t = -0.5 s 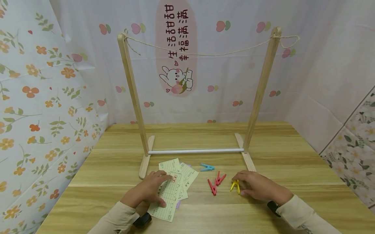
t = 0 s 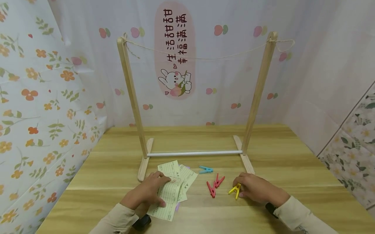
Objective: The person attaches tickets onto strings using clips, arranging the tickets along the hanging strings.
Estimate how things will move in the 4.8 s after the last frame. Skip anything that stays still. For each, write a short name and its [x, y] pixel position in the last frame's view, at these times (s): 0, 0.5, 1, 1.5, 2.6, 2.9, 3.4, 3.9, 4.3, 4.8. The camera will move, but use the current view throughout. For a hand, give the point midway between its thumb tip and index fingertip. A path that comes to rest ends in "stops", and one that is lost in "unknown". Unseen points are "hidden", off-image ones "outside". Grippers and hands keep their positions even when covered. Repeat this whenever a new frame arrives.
pale green ticket with red stamp: [166, 197] [166, 193] [168, 188] [166, 182] [169, 169] [170, 165] [173, 159] [173, 152] [173, 146] [174, 137]
yellow clothespin: [236, 190] [235, 190] [234, 188] [232, 182] [229, 170] [227, 166] [223, 159] [220, 152] [216, 145] [214, 137]
left hand: [169, 194] [169, 187] [167, 181] [167, 174] [168, 163] [169, 160] [169, 156] [169, 150] [168, 145] [169, 137]
right hand: [238, 193] [239, 193] [238, 190] [235, 185] [231, 174] [229, 171] [226, 165] [221, 157] [217, 148] [214, 139]

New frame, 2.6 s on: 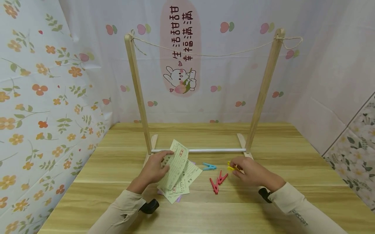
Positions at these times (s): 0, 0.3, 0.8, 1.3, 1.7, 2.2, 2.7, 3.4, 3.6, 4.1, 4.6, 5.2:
pale green ticket with red stamp: [173, 165] [175, 162] [177, 155] [178, 149] [178, 142] [179, 133] [178, 127] [176, 118] [176, 116] [174, 108] [172, 101] [170, 92]
yellow clothespin: [232, 167] [231, 164] [227, 157] [224, 150] [221, 143] [218, 134] [215, 128] [211, 116] [209, 113] [206, 104] [202, 95] [200, 85]
left hand: [172, 160] [173, 157] [173, 152] [174, 147] [173, 142] [174, 134] [174, 127] [171, 120] [170, 117] [168, 110] [166, 103] [165, 94]
right hand: [234, 172] [232, 169] [229, 162] [225, 155] [221, 145] [218, 136] [214, 128] [211, 117] [209, 112] [206, 101] [202, 90] [199, 79]

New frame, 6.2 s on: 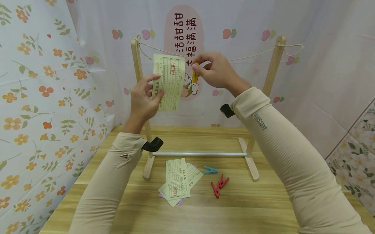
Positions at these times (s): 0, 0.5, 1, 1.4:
yellow clothespin: [195, 73] [189, 60] [182, 49] [177, 43]
left hand: [163, 84] [161, 78] [160, 76] [158, 78]
right hand: [194, 67] [189, 49] [183, 40] [179, 35]

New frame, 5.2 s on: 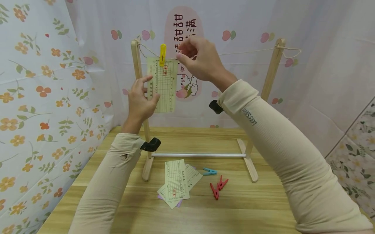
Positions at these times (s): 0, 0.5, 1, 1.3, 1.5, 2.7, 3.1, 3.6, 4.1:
left hand: [157, 85] [159, 89] [162, 101] [166, 110] [169, 119] [178, 145] [180, 152] [182, 155] [183, 156]
right hand: [179, 55] [190, 97] [201, 112] [206, 119] [210, 123] [223, 144] [224, 159] [218, 165] [212, 168]

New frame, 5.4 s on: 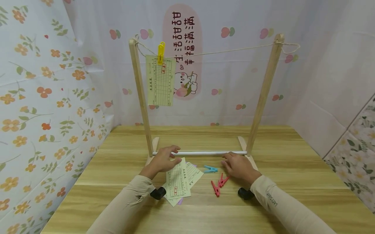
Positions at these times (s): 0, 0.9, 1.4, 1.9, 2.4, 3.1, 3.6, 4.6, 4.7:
pale green ticket with red stamp: [178, 178] [178, 178] [178, 178] [178, 178] [178, 178] [175, 179] [175, 179] [176, 169] [178, 168]
red clothespin: [223, 181] [223, 181] [223, 181] [222, 181] [222, 181] [222, 181] [222, 179] [223, 170] [224, 169]
left hand: [182, 155] [183, 156] [182, 157] [179, 161] [178, 168] [177, 170] [177, 170] [178, 161] [179, 158]
right hand: [224, 160] [226, 161] [222, 168] [221, 174] [223, 178] [226, 182] [226, 180] [225, 171] [226, 168]

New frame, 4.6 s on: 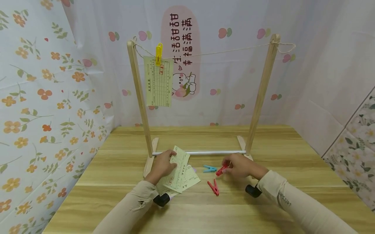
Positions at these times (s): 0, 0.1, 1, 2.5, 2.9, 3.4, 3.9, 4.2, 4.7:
pale green ticket with red stamp: [175, 169] [177, 168] [183, 156] [184, 138] [185, 134] [186, 130] [187, 124] [188, 121] [188, 117]
red clothespin: [222, 170] [222, 168] [222, 155] [219, 140] [219, 136] [219, 130] [219, 125] [218, 123] [217, 117]
left hand: [177, 161] [178, 158] [180, 148] [182, 132] [182, 128] [183, 123] [183, 118] [183, 116] [184, 111]
right hand: [224, 171] [225, 168] [224, 156] [222, 139] [221, 134] [221, 128] [221, 124] [220, 121] [220, 115]

